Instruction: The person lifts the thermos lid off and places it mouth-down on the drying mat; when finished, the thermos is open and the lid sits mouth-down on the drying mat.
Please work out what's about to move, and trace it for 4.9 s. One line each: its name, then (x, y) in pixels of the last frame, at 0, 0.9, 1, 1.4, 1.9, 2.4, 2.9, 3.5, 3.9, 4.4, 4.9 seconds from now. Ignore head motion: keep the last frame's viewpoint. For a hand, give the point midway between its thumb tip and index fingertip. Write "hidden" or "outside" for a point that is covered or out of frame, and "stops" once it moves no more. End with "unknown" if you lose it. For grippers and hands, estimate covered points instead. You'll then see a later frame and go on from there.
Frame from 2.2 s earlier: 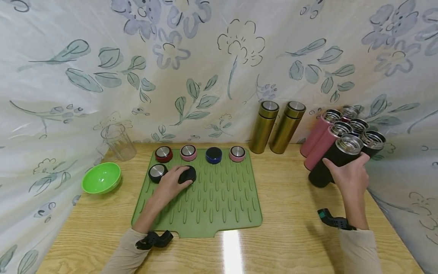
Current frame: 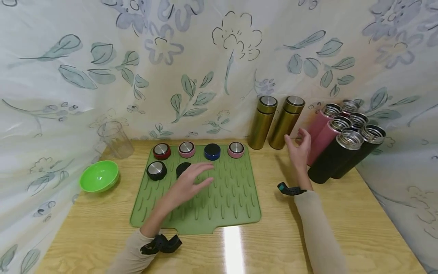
gold thermos body: (284, 129) (290, 136) (284, 143) (254, 177) (250, 183) stops
gold lid with steel top: (294, 104) (301, 110) (292, 115) (223, 172) (213, 184) (214, 183) (214, 181) stops
left hand: (214, 174) (219, 169) (217, 168) (216, 183) (213, 191) (215, 186) (214, 185) (216, 187) (217, 184) stops
right hand: (295, 132) (290, 135) (285, 142) (254, 178) (251, 187) stops

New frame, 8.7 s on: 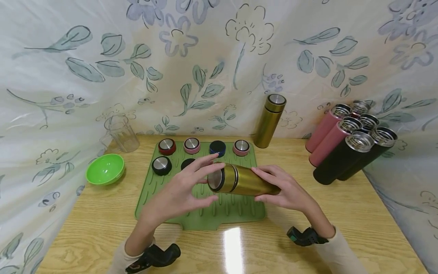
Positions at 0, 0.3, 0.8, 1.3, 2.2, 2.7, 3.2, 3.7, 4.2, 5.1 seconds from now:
gold thermos body: (257, 181) (255, 181) (254, 181) (255, 169) (351, 149) (395, 153) (395, 165) (385, 170) (379, 172) (381, 173)
gold lid with steel top: (221, 177) (220, 176) (219, 176) (207, 164) (216, 166) (218, 168) stops
left hand: (221, 182) (221, 179) (219, 178) (209, 164) (221, 166) (222, 167) stops
right hand: (255, 186) (255, 186) (255, 186) (263, 175) (354, 153) (408, 152) (407, 161) (395, 166) (390, 166) (390, 169)

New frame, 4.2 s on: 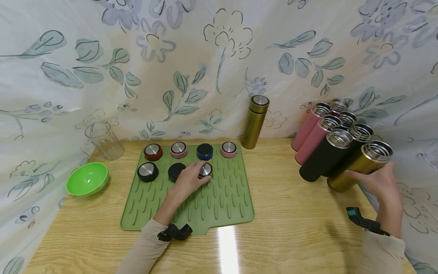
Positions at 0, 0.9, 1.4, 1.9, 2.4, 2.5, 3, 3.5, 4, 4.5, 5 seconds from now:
gold thermos body: (253, 129) (253, 129) (253, 129) (253, 129) (252, 130) (252, 130) (246, 140) (237, 183) (240, 190) (241, 193) (241, 196)
gold lid with steel top: (259, 104) (259, 104) (259, 104) (259, 104) (259, 105) (259, 105) (237, 116) (208, 177) (209, 187) (210, 191) (210, 194)
left hand: (210, 171) (211, 170) (215, 167) (230, 175) (222, 172) (220, 170) (214, 163) (207, 183) (210, 191) (213, 199) (211, 198)

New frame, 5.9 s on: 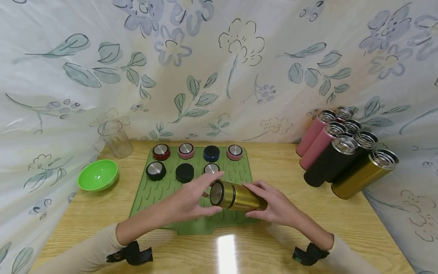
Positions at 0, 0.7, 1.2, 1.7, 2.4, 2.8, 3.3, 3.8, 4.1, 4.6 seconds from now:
gold thermos body: (249, 199) (251, 197) (253, 197) (251, 196) (254, 187) (268, 181) (295, 183) (318, 184) (328, 185) (336, 183)
gold lid with steel top: (222, 194) (223, 192) (223, 193) (220, 190) (218, 178) (220, 177) (235, 168) (238, 167) (239, 170) (238, 171)
left hand: (225, 194) (227, 195) (227, 195) (225, 192) (219, 178) (225, 178) (239, 170) (243, 168) (243, 170) (241, 172)
right hand: (245, 200) (247, 199) (249, 199) (250, 198) (258, 191) (272, 184) (298, 182) (323, 184) (332, 186) (341, 183)

